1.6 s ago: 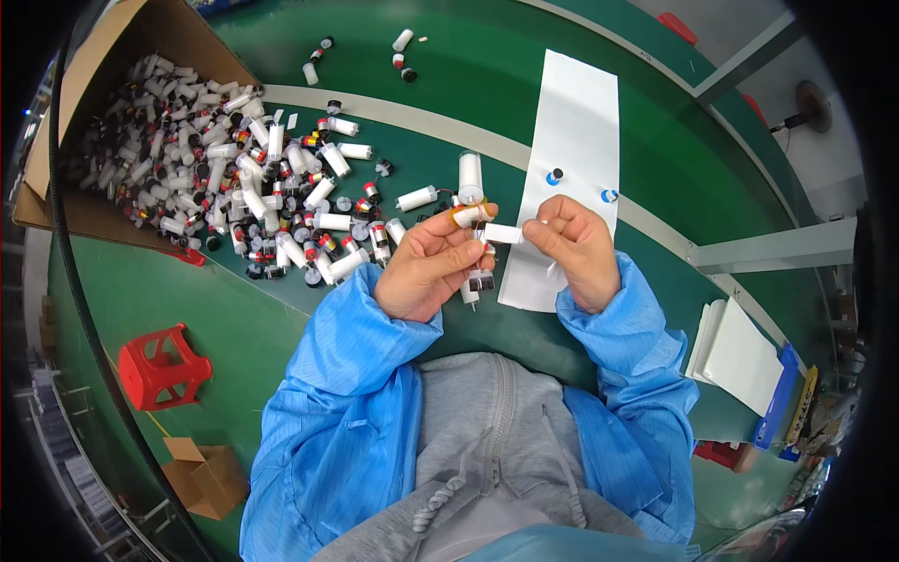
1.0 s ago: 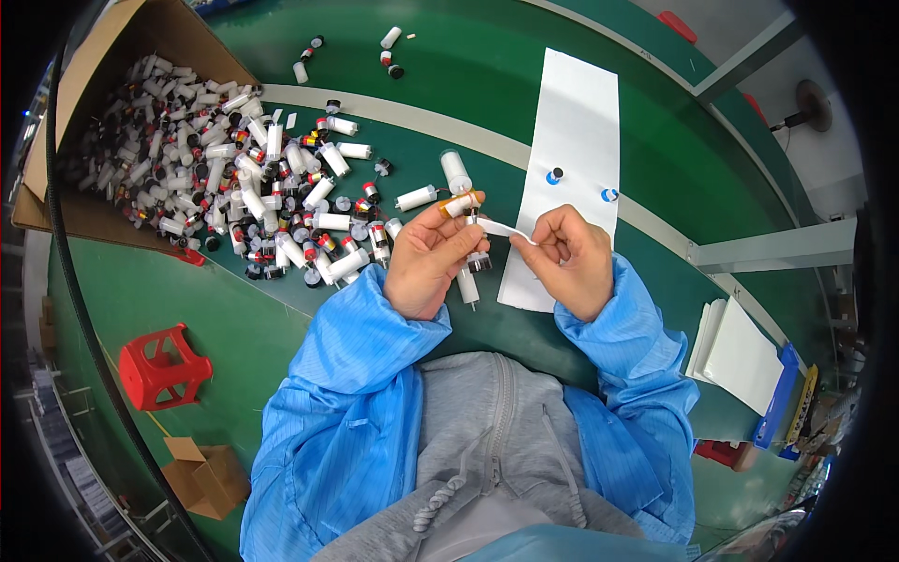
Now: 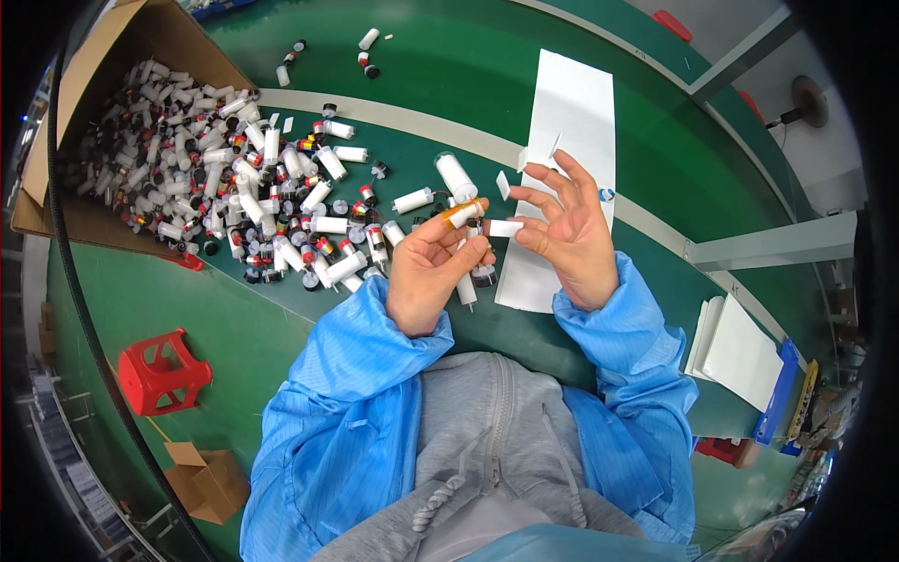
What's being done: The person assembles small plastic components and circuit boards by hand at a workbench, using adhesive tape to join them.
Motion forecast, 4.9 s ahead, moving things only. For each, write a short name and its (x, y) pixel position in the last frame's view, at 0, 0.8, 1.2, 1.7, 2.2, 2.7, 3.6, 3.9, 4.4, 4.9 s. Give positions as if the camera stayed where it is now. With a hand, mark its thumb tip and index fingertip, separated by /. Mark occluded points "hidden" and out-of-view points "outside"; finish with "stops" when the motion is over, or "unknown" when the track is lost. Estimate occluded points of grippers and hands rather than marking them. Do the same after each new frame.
white cylinder wired assembly: (459, 190) (487, 214) (528, 231) (424, 119) stops
white cylinder wired assembly: (414, 201) (414, 201) (445, 204) (491, 211) (546, 220) (552, 212) (527, 228) (496, 192) (503, 197) (505, 211)
small white tape strip: (504, 228) (490, 241) hidden hidden hidden hidden hidden hidden hidden hidden
left hand: (479, 241)/(481, 202) (497, 259)/(508, 224) (502, 244)/(507, 202) (427, 201)/(429, 175) (521, 267)/(526, 227) (523, 260)/(526, 221) (519, 261)/(544, 247) (502, 232)/(516, 201) (514, 242)/(528, 226) (505, 250)/(514, 213)
right hand: (523, 234)/(556, 152) (511, 247)/(555, 149) (512, 248)/(556, 141) (518, 220)/(566, 142) (553, 232)/(587, 143) (554, 225)/(589, 146) (542, 210)/(603, 140) (546, 226)/(566, 156) (520, 234)/(561, 148) (513, 235)/(558, 148)

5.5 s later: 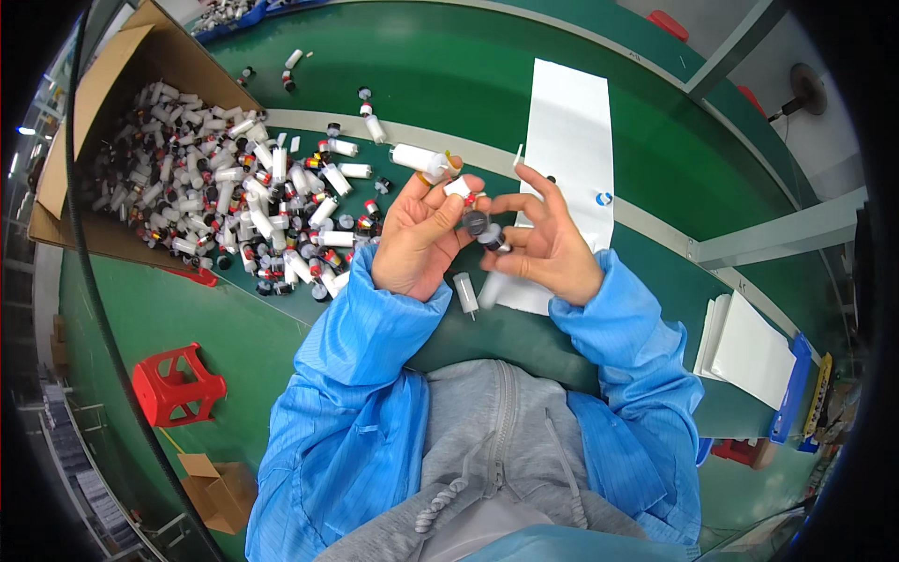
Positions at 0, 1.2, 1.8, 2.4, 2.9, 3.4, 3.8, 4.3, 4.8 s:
white cylinder wired assembly: (433, 171) (463, 244) (470, 244) (492, 263) (460, 241) (463, 250) (461, 249) (442, 232) (449, 232)
white cylinder wired assembly: (492, 274) (508, 238) (520, 234) (549, 241) (516, 207) (509, 188) (532, 212) (489, 201) (499, 203)
left hand: (459, 200)/(457, 162) (512, 253)/(510, 228) (512, 259)/(508, 231) (502, 252)/(500, 223) (506, 265)/(520, 232) (505, 253)/(505, 222) (505, 253)/(507, 225) (481, 232)/(471, 201) (469, 225)/(470, 200)
right hand: (505, 267)/(516, 167) (529, 235)/(557, 155) (540, 223)/(565, 140) (544, 221)/(533, 173) (548, 210)/(586, 146) (512, 234)/(536, 196) (511, 234)/(524, 180) (511, 243)/(534, 183) (502, 262)/(505, 237)

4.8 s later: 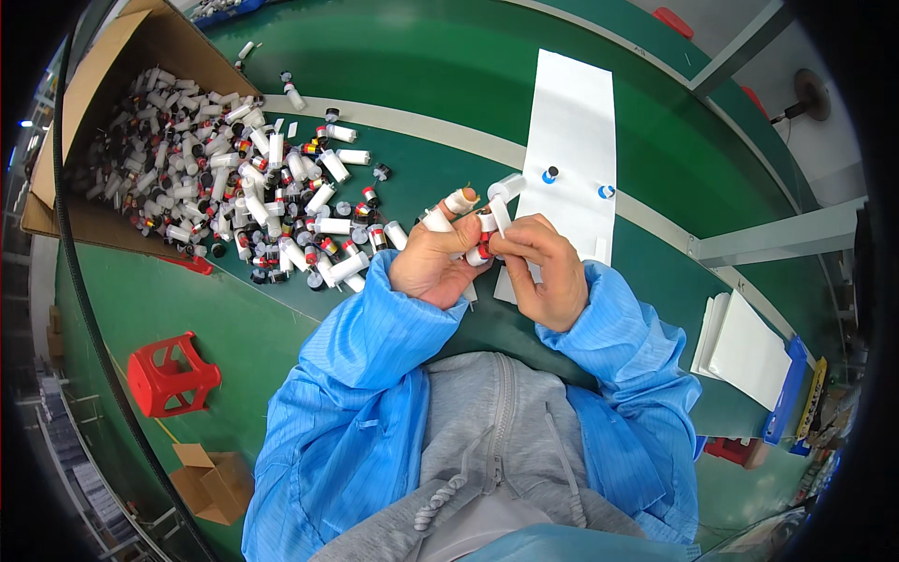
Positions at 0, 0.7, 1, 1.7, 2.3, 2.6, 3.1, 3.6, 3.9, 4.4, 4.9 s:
white cylinder wired assembly: (449, 222) (437, 227) (403, 240) (411, 221) (406, 215) (402, 209) (392, 208) (382, 222) (359, 216) (490, 175) (370, 72)
white cylinder wired assembly: (501, 194) (492, 192) (501, 168) (460, 165) (464, 236) (479, 246) (472, 226) (479, 211) (473, 231) (452, 241) (384, 41)
left hand: (471, 215)/(473, 190) (481, 220)/(483, 186) (460, 219)/(450, 179) (458, 212)/(451, 191) (460, 210)/(444, 175) (456, 210)/(439, 170) (449, 220)/(432, 171) (444, 227)/(425, 175) (420, 206)/(406, 165) (505, 194)/(508, 198) (417, 116)/(437, 80)
right hand: (504, 254)/(508, 228) (505, 209)/(518, 150) (529, 177)/(530, 124) (493, 209)/(515, 128) (478, 233)/(478, 167) (480, 231)/(478, 169) (475, 247)/(473, 168) (479, 242)/(482, 158) (493, 242)/(471, 164) (524, 203)/(534, 136) (559, 231)/(572, 172)

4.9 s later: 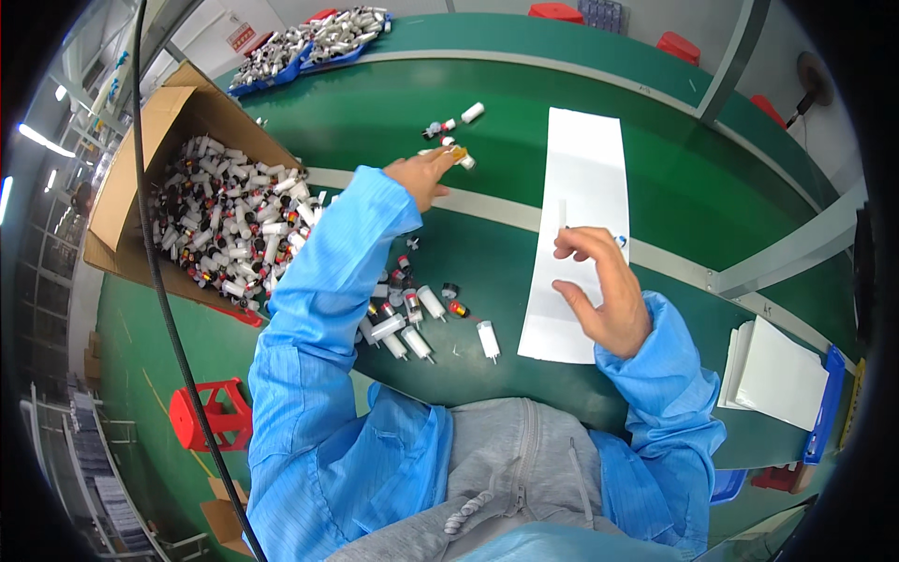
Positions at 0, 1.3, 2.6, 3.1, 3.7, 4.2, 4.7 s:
white cylinder wired assembly: hidden (494, 283) (483, 266) (494, 265) (444, 154) stops
white cylinder wired assembly: hidden (512, 213) (512, 213) (512, 213) (531, 229) (518, 282) (502, 304)
left hand: (443, 188)/(458, 153) (470, 289)/(461, 257) (496, 304)/(511, 271) (501, 307)/(504, 267) (515, 216)/(528, 193) (539, 286)/(536, 260) (505, 314)/(501, 288)
right hand: (564, 286)/(565, 232) (507, 304)/(505, 243) (535, 276)/(535, 270) (512, 293)/(512, 290) (565, 243)/(571, 231) (548, 268)/(533, 262) (529, 315)/(524, 305)

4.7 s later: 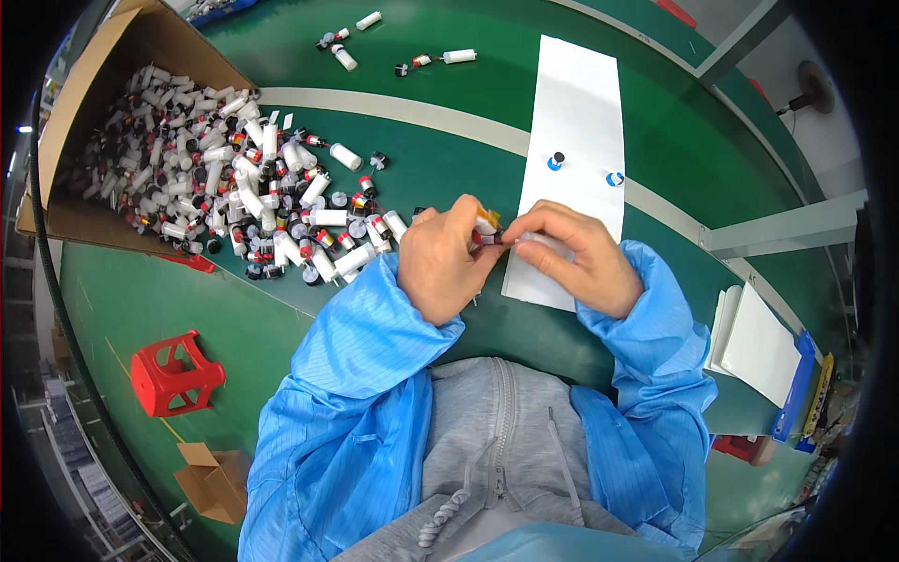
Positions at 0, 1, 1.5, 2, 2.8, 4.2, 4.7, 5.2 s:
white cylinder wired assembly: (486, 236) (535, 215) (520, 216) (503, 194) (580, 233) (417, 44) stops
left hand: (485, 249)/(482, 218) (518, 236)/(542, 224) (524, 240)/(545, 224) (505, 240)/(522, 209) (539, 262)/(556, 245) (507, 231)/(507, 207) (506, 229)/(515, 212) (502, 222)/(531, 214)
right hand: (523, 251)/(515, 239) (585, 264)/(584, 244) (599, 263)/(599, 231) (560, 320)/(562, 302) (544, 260)/(529, 235) (531, 259)/(562, 182) (548, 234)/(583, 173) (576, 226)/(585, 198)

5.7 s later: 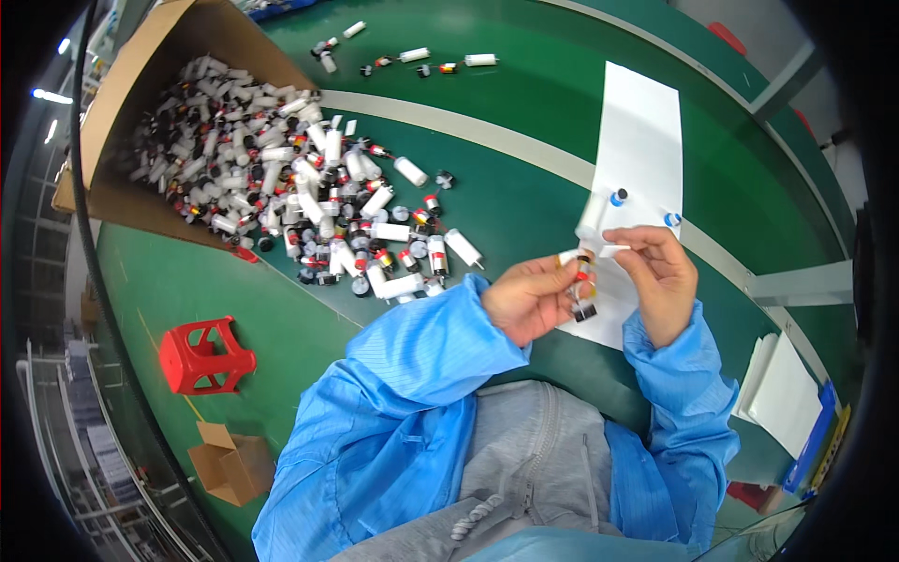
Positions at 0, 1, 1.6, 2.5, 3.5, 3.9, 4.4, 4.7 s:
white cylinder wired assembly: (589, 242) (616, 251) (474, 103) stops
white cylinder wired assembly: hidden hidden hidden (523, 227) (614, 209) (620, 224) (628, 246) (615, 256)
left hand: (570, 260)/(591, 254) (578, 278)/(588, 254) (470, 206)/(461, 150) (484, 327)/(494, 233) (562, 229)/(568, 182) (586, 239)/(597, 216) (590, 268)/(592, 244) (585, 247)/(604, 240)
right hand: (624, 254)/(625, 235) (588, 275)/(608, 256) (602, 257)/(607, 254) (559, 234)/(527, 204) (623, 218)/(595, 194) (639, 220)/(624, 191) (643, 251)/(634, 232) (638, 273)/(633, 262)

